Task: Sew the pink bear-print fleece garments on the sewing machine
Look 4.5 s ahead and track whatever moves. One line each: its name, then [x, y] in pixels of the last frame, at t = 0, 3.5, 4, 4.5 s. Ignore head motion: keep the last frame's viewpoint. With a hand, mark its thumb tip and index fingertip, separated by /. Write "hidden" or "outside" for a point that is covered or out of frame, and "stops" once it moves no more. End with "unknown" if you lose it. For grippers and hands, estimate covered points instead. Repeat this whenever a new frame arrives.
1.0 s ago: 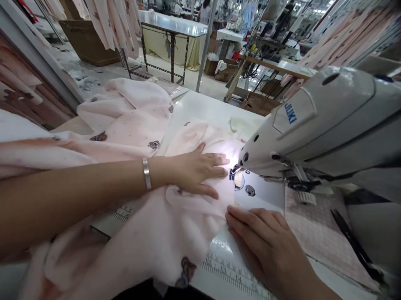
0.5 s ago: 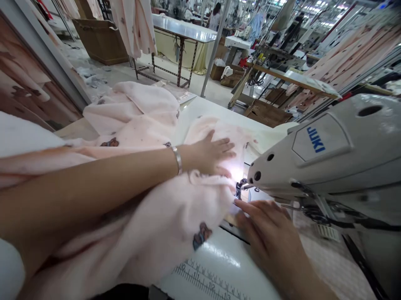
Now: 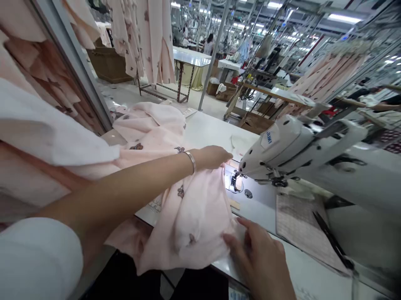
pink bear-print fleece garment: [182, 204] [177, 217] [188, 219] [187, 214]
left hand: [222, 162]/[224, 163] [227, 188]/[223, 188] [238, 212]/[238, 186] [235, 194]/[226, 191]

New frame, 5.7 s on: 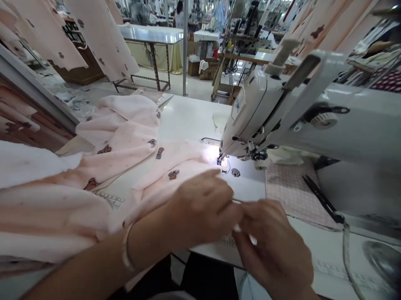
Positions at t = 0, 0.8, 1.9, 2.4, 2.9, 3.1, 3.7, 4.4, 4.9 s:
pink bear-print fleece garment: [157, 183] [159, 164] [157, 218] [134, 258] [140, 194] [154, 188] [147, 208] [146, 213] [152, 210]
left hand: [224, 211]/[227, 217] [216, 206]/[224, 182] [205, 183]/[201, 182] [188, 180]/[193, 184] [187, 98]/[194, 99] [195, 115]/[198, 110] [200, 178]/[201, 180] [206, 174]/[210, 176] [213, 184]/[207, 184]
right hand: [237, 226]/[233, 228] [229, 203]/[220, 200] unknown

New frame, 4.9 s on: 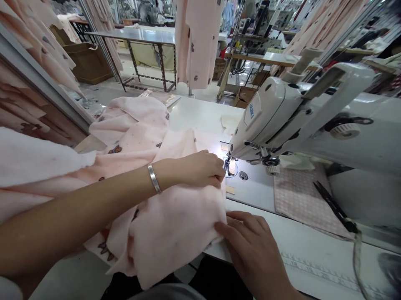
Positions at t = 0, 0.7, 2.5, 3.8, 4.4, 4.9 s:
pink bear-print fleece garment: [163, 208] [164, 220] [161, 192] [159, 170] [160, 177] [157, 164]
left hand: [223, 186]/[216, 185] [221, 196]/[227, 183] [209, 202]/[211, 190] [215, 177]/[211, 180] [224, 214]/[232, 199] [219, 188]/[227, 176]
right hand: [231, 228]/[218, 226] [235, 211]/[224, 211] [150, 201]/[139, 171] [229, 204]/[219, 189] [241, 177]/[243, 181] unknown

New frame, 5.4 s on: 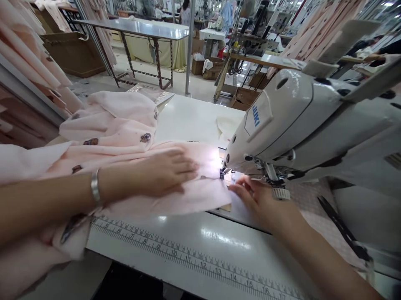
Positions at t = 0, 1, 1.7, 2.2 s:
pink bear-print fleece garment: [138, 163] [158, 238] [161, 234] [170, 214]
left hand: [192, 196]/[204, 185] [218, 212]/[218, 192] [221, 212]/[218, 192] [225, 193]/[220, 165]
right hand: [231, 185]/[238, 189] [237, 193]/[238, 190] [227, 222]/[222, 195] [235, 200]/[231, 180]

